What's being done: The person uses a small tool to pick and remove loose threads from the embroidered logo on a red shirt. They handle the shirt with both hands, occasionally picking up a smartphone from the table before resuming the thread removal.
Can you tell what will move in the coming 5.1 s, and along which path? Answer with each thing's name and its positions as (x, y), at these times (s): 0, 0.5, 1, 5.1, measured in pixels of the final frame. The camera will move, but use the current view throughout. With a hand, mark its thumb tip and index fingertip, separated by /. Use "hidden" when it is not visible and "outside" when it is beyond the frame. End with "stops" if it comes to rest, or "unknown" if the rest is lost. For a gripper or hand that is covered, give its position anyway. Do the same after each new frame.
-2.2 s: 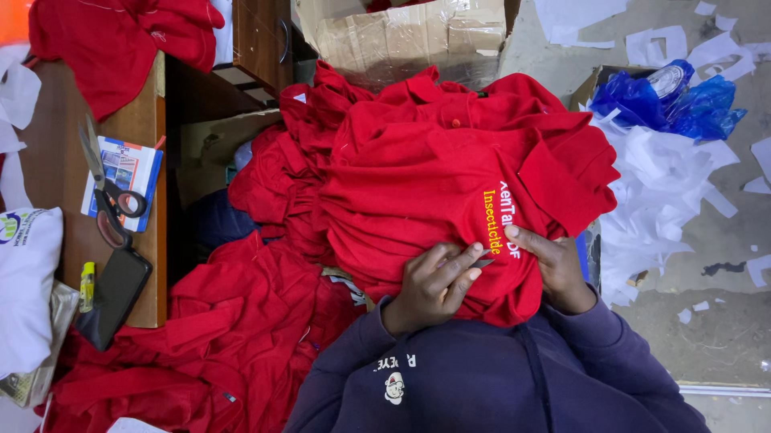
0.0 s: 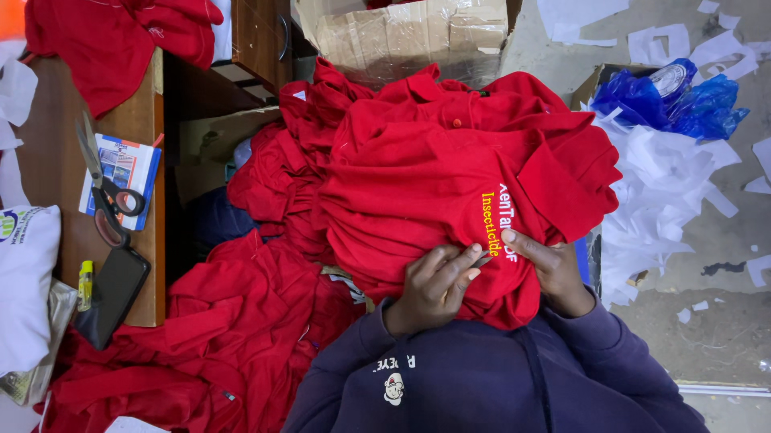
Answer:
small metal thread snips: (478, 259) (479, 260) (459, 278) (465, 240)
left hand: (476, 270)/(483, 250) (477, 267)/(484, 252) (480, 295)/(482, 269) (462, 249)/(472, 227)

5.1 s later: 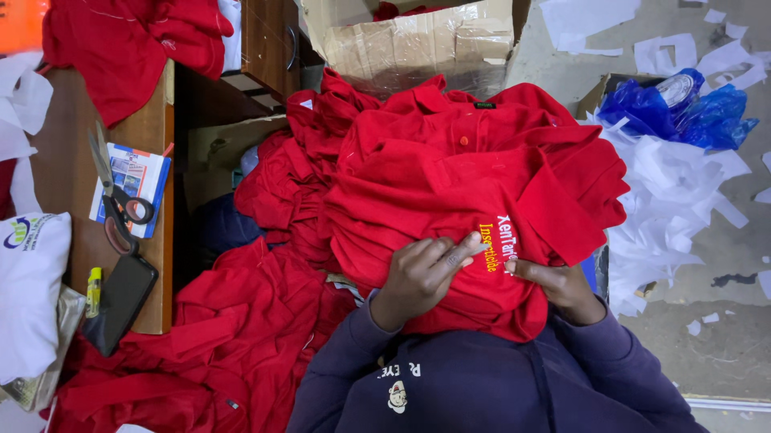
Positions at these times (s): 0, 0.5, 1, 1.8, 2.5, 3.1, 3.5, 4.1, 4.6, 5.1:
small metal thread snips: (471, 251) (470, 249) (462, 246) (329, 233) (274, 228) (270, 248) (284, 230) (298, 212) (469, 289) (386, 282)
red embroidered polo shirt: hidden hidden (469, 230) (470, 215) (481, 201) (490, 178) stops
red embroidered polo shirt: (283, 190) (283, 190) (283, 190) (283, 190) (288, 195) (274, 196) (337, 220) (387, 269) (369, 226) (385, 249)
left hand: (468, 261)/(478, 238) (467, 259)/(478, 238) (464, 261)/(470, 232) (502, 302)/(524, 278) (291, 212)/(280, 198) (325, 245)/(327, 238) (420, 295)/(442, 288) (316, 196)/(314, 192) (479, 316)/(492, 307) (421, 301)/(442, 295)

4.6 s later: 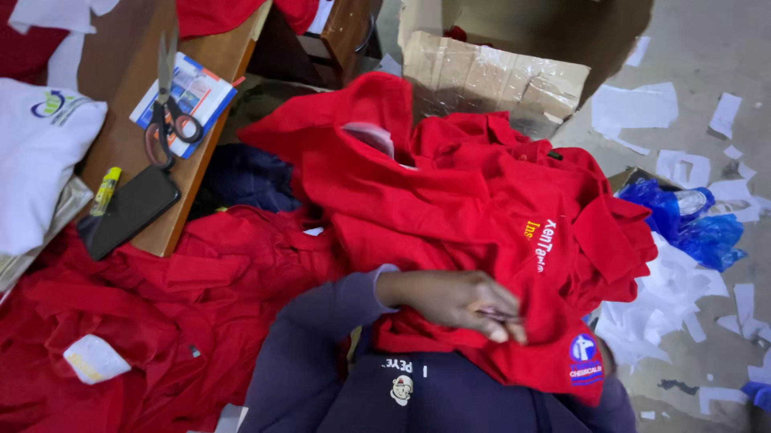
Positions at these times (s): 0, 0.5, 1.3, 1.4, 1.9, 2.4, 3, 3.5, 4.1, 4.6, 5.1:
small metal thread snips: (496, 315) (426, 285) (301, 231) (324, 273) hidden hidden (498, 302) (466, 253) (494, 270) (458, 304) (493, 274)
red embroidered polo shirt: (416, 229) (437, 255) (447, 264) (457, 248) (503, 236) (494, 241) (484, 248) (481, 246) (492, 244) (476, 246) (482, 245)
left hand: (502, 343)/(513, 339) (459, 312)/(477, 313) (322, 210)/(343, 200) (368, 264)/(375, 254) (459, 336)/(497, 336) (515, 405)/(542, 403) (499, 308)/(522, 299) (486, 250)/(494, 234) (498, 260)/(500, 261) (484, 318)/(475, 317) (493, 263)/(501, 262)
right hand: (491, 308)/(485, 306) (480, 287)/(480, 288) (513, 246)/(519, 223) (558, 193)/(573, 163) (661, 220)/(657, 211) (538, 264)/(542, 243) (529, 298)/(533, 239) (538, 275)/(528, 241) (526, 272)/(535, 243) (534, 272)/(538, 244) (527, 274)/(533, 243)

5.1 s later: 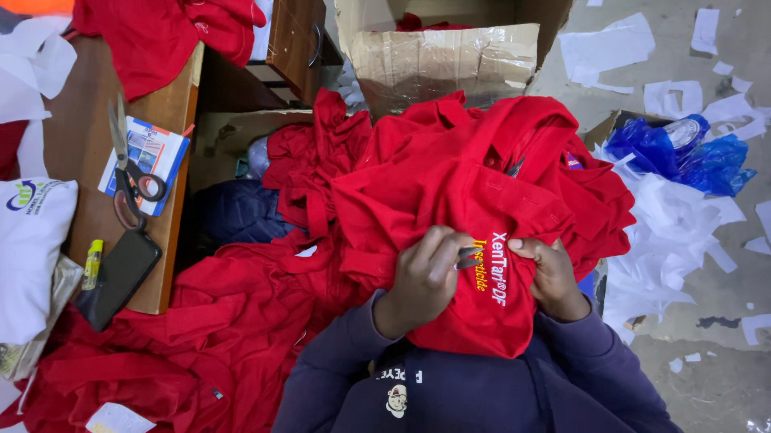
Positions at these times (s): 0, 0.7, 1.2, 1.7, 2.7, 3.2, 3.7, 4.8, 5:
small metal thread snips: (467, 257) (462, 257) (467, 250) (464, 249) (471, 269) (468, 267) (469, 265) (481, 251) (482, 249)
left hand: (465, 246)/(474, 244) (461, 265)/(466, 245) (466, 257)/(471, 247) (462, 255)/(466, 246) (475, 275)/(471, 249) (472, 274)/(468, 248) (470, 273)/(466, 247) (476, 264)/(481, 247) (474, 262)/(476, 252)
right hand: (511, 248)/(512, 215) (522, 249)/(516, 225) (518, 250)/(513, 223) (517, 252)/(510, 223) (520, 248)/(512, 235) (521, 256)/(515, 251) (519, 252)/(518, 247) (534, 267)/(531, 241) (527, 265)/(524, 239)

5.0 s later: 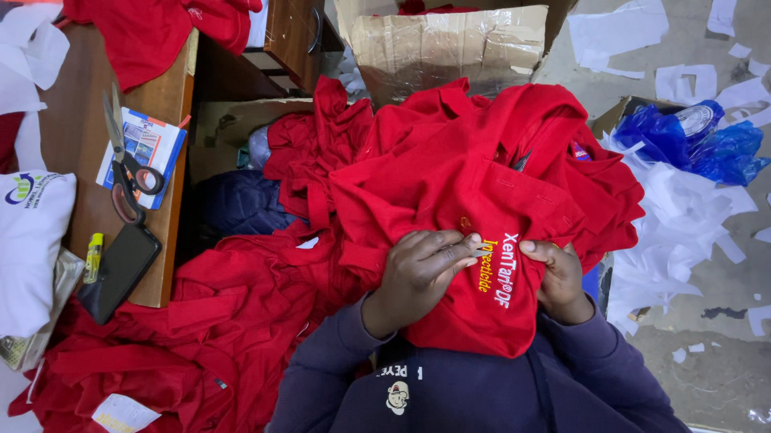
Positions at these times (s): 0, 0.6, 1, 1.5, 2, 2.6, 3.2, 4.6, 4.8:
small metal thread snips: (482, 245) (480, 246) (471, 256) (472, 256) (474, 254) (477, 253) (476, 253) (476, 265) (478, 269)
left hand: (474, 258)/(476, 248) (473, 253)/(478, 245) (474, 265)/(476, 247) (474, 264)/(479, 243) (476, 262)/(482, 241) (478, 261)/(483, 240) (476, 263)/(483, 242) (480, 273)/(483, 250) (478, 278)/(483, 256)
right hand: (530, 259)/(527, 231) (528, 249)/(524, 219) (540, 248)/(533, 228) (537, 245)/(526, 228) (535, 246)/(525, 231) (539, 245)/(530, 232) (536, 246)/(526, 232) (545, 241)/(535, 230) (545, 240)/(535, 231)

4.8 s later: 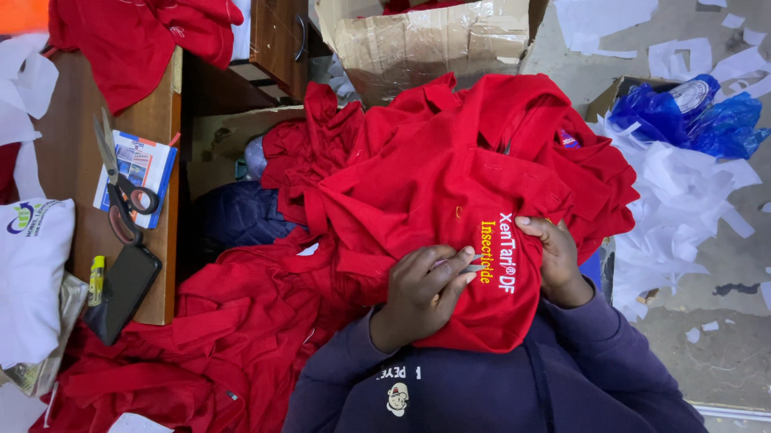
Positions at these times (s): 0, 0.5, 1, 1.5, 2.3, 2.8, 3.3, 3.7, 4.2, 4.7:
small metal thread snips: (471, 266) (466, 262) (469, 275) (468, 271) (472, 267) (472, 273) (474, 278) (480, 272) (482, 290) (476, 283)
left hand: (472, 274)/(475, 252) (467, 271)/(468, 252) (467, 285)/(469, 261) (470, 282)/(469, 258) (468, 275)/(474, 262) (472, 281)/(474, 262) (476, 288)/(476, 266) (477, 282)/(481, 266) (480, 296)/(483, 275) (483, 290)/(497, 279)
right hand: (544, 229)/(532, 221) (508, 262)/(506, 254) (502, 245)/(495, 223) (505, 243)/(496, 218) (505, 244)/(497, 218) (504, 244)/(497, 220) (498, 242)/(492, 217) (494, 242)/(491, 218) (504, 256)/(505, 228) (506, 249)/(503, 233)

